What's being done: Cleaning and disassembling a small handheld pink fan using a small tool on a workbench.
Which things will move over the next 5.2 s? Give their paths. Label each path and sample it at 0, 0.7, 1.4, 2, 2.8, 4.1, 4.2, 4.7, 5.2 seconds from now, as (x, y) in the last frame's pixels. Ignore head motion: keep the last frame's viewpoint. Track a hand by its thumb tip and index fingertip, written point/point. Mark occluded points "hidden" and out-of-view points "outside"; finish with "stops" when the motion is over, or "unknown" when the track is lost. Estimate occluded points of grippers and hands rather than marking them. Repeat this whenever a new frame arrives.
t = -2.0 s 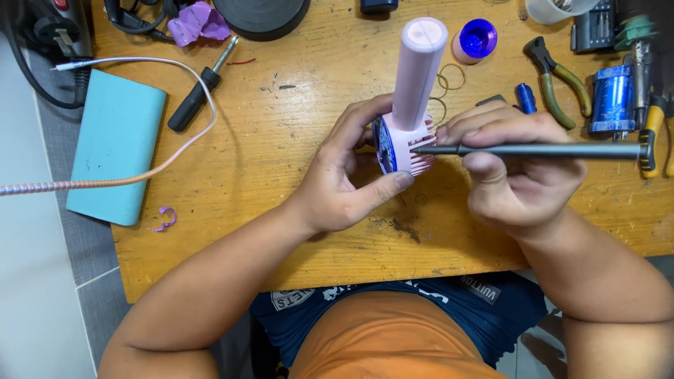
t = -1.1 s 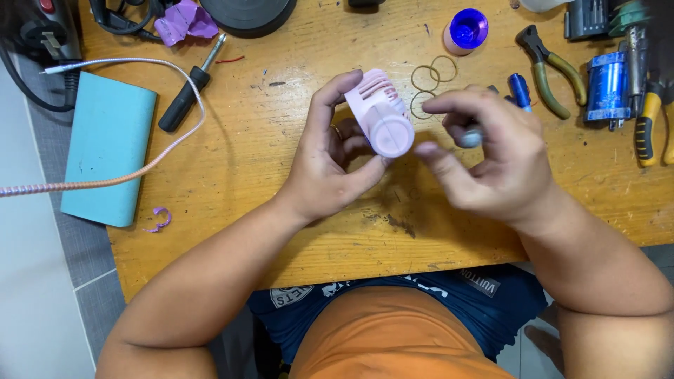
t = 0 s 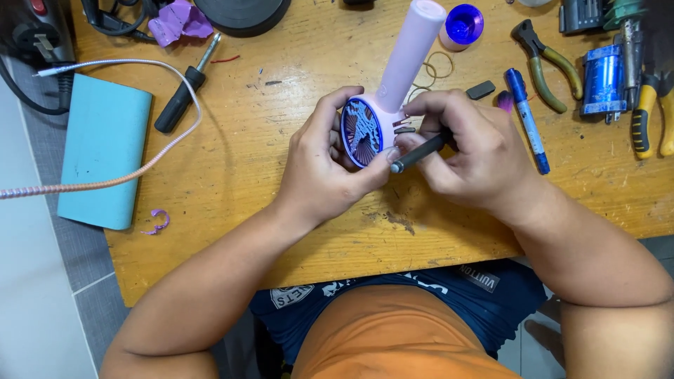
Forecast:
pink handheld fan: (388, 105) (369, 103) (367, 102) (367, 102) (372, 107) (363, 117) (366, 119) stops
gray precision screwdriver: (423, 151) (472, 136) (485, 117) (486, 118) (524, 129) (497, 149) (497, 144) (500, 134) (502, 131)
small screwdriver bit: (404, 130) (410, 116) (385, 143) (389, 149) (418, 92) (398, 123) stops
blue Eiffel Tower decorative ring: (360, 133) (348, 123) (347, 117) (347, 117) hidden hidden hidden hidden hidden
dark blue round fan grille: (360, 135) (347, 125) (345, 119) (345, 119) hidden hidden hidden hidden hidden
left hand: (393, 156)/(362, 97) (376, 143)/(337, 90) (377, 149)/(376, 139) (378, 155)/(377, 144) (354, 134)/(358, 86) (331, 112)/(381, 96) (334, 115)/(381, 97) (341, 123)/(379, 105) (336, 118)/(381, 102)
right hand: (405, 138)/(413, 112) (419, 120)/(415, 110) (438, 115)/(400, 127) (496, 96)/(420, 127) (478, 116)/(451, 100) (441, 145)/(435, 121) (437, 138)/(432, 120) (437, 133)/(427, 118) (437, 133)/(426, 115)

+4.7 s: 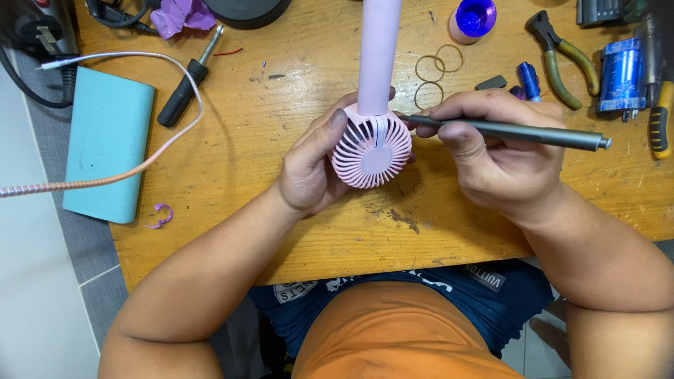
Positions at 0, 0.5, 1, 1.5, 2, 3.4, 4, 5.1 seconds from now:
pink handheld fan: (373, 118) (372, 117) (365, 121) (380, 125) (372, 123) (382, 104) (388, 123) (374, 170)
gray precision screwdriver: (508, 131) (509, 128) (495, 135) (502, 139) (498, 130) (524, 144) (530, 145) (515, 163)
small screwdriver bit: (403, 117) (403, 116) (394, 123) (405, 122) (400, 122) (403, 110) (407, 105) (400, 139)
left hand: (342, 117)/(382, 98) (337, 112)/(384, 96) (336, 112)/(382, 100) (352, 127)/(381, 105) (344, 127)/(379, 104) (374, 145)/(369, 92) (340, 119)/(389, 116) (359, 131)/(396, 153)
right hand: (441, 129)/(432, 113) (440, 129)/(430, 110) (430, 130)/(419, 117) (436, 136)/(426, 121) (424, 124)/(417, 116) (462, 141)/(444, 118) (462, 139)/(465, 112) (434, 167)/(433, 142)

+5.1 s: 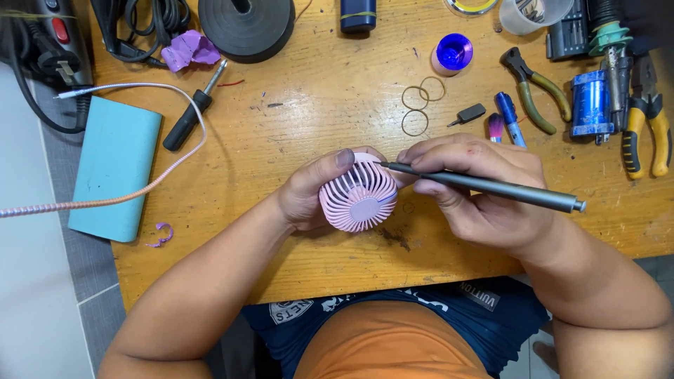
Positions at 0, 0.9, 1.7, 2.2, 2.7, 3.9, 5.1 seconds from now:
pink handheld fan: (361, 192) (362, 181) (383, 175) (392, 165) (393, 144) (384, 130) (384, 123)
gray precision screwdriver: (484, 185) (466, 177) (482, 153) (499, 148) (500, 150) (480, 95) (463, 80)
small screwdriver bit: (383, 164) (378, 153) (386, 150) (395, 150) (391, 143) hidden hidden
left hand: (348, 156)/(383, 176) (343, 140)/(389, 168) (354, 158)/(380, 149) (351, 175)/(388, 136) (356, 187)/(376, 125) (371, 197)/(356, 132) (373, 186)/(356, 120)
right hand: (414, 189)/(413, 167) (405, 171)/(402, 161) (423, 162)/(418, 146) (430, 158)/(427, 146) (429, 154)/(434, 139) (408, 173)/(435, 149) (405, 152)/(432, 135)

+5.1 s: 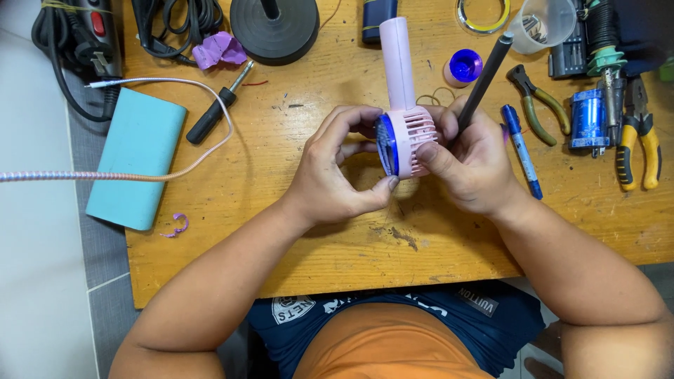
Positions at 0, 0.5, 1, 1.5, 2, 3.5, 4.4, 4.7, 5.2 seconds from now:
pink handheld fan: (406, 122) (450, 88) (451, 92) (444, 97) (447, 99) (422, 137) (372, 150) stops
gray precision screwdriver: (481, 86) (534, 41) (531, 39) (532, 44) (545, 44) (498, 59) (547, 128) (488, 176) (456, 183)
small screwdriver bit: hidden hidden hidden hidden hidden hidden (436, 129) (409, 138) (393, 146)
blue Eiffel Tower decorative ring: (383, 145) (372, 123) (365, 116) (362, 106) (365, 92) (330, 73) stops
dark blue round fan grille: (389, 145) (376, 127) (370, 120) (364, 110) (368, 97) stops
clear fan blade with blue hub: hidden (450, 111) (455, 114) (452, 118) (456, 121) (439, 150) (379, 129) (376, 130) (375, 132)
left hand: (394, 180)/(382, 118) (375, 154)/(376, 94) (379, 145)/(367, 86) (378, 136)/(363, 112) (344, 101)/(356, 95) (360, 165)/(344, 148) (377, 145)/(375, 138) (371, 144)/(375, 128) (363, 132)/(372, 128)
right hand: (425, 150)/(450, 136) (496, 91)/(485, 93) (504, 103)/(478, 90) (500, 99)/(484, 94) (506, 93)/(495, 93) (476, 112)/(469, 112) (474, 129)/(473, 119) (426, 158)/(431, 147) (403, 167)/(405, 157)

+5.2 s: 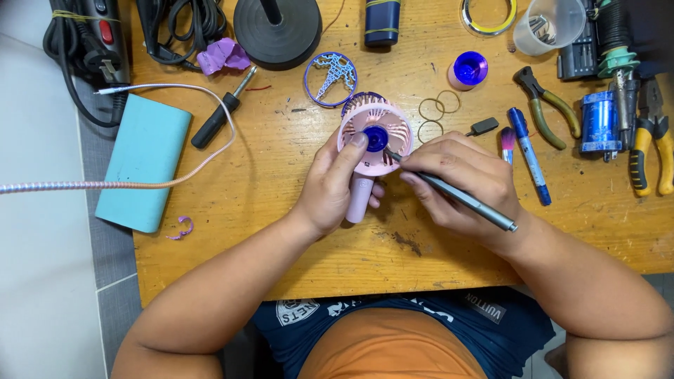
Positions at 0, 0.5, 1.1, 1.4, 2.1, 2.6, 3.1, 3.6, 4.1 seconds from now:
pink handheld fan: (370, 158) (373, 155) (376, 159) (373, 159) (369, 144) (375, 146) (387, 159) (399, 171) (404, 175)
gray precision screwdriver: (455, 193) (453, 193) (473, 183) (474, 174) (468, 152) (430, 163) (448, 121) stops
small screwdriver bit: (391, 154) (399, 150) (398, 147) (394, 149) (461, 77) (435, 109) (445, 105) stops
clear fan blade with blue hub: (375, 138) (377, 136) (379, 139) (377, 137) (376, 125) (382, 128) (410, 144) hidden hidden
left hand: (363, 139)/(373, 133) (369, 145)/(374, 134) (366, 142)/(381, 128) (366, 143)/(379, 124) (352, 150)/(375, 122) (353, 150)/(381, 134) (385, 175)/(392, 131) (396, 188)/(402, 138) (408, 201)/(401, 134)
right hand: (402, 175)/(403, 165) (401, 164)/(401, 152) (416, 161)/(406, 158) (415, 156)/(408, 155) (448, 127)/(448, 122) (442, 163)/(427, 150) (404, 170)/(411, 129) (416, 167)/(413, 144) (398, 177)/(410, 155)

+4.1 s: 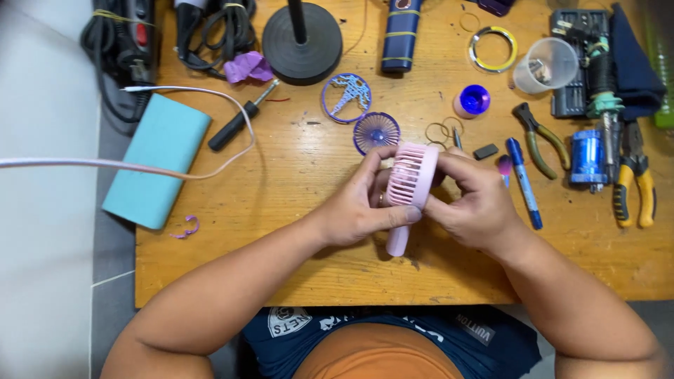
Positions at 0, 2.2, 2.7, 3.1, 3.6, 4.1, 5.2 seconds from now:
pink handheld fan: (410, 189) (381, 182) (384, 186) (375, 174) (384, 167) (405, 160) (411, 157)
left hand: (412, 215)/(408, 152) (395, 184)/(405, 155) (394, 187)/(411, 154) (378, 162)/(403, 156) (363, 138)/(406, 163) (388, 195)/(401, 156) (394, 190)/(394, 143)

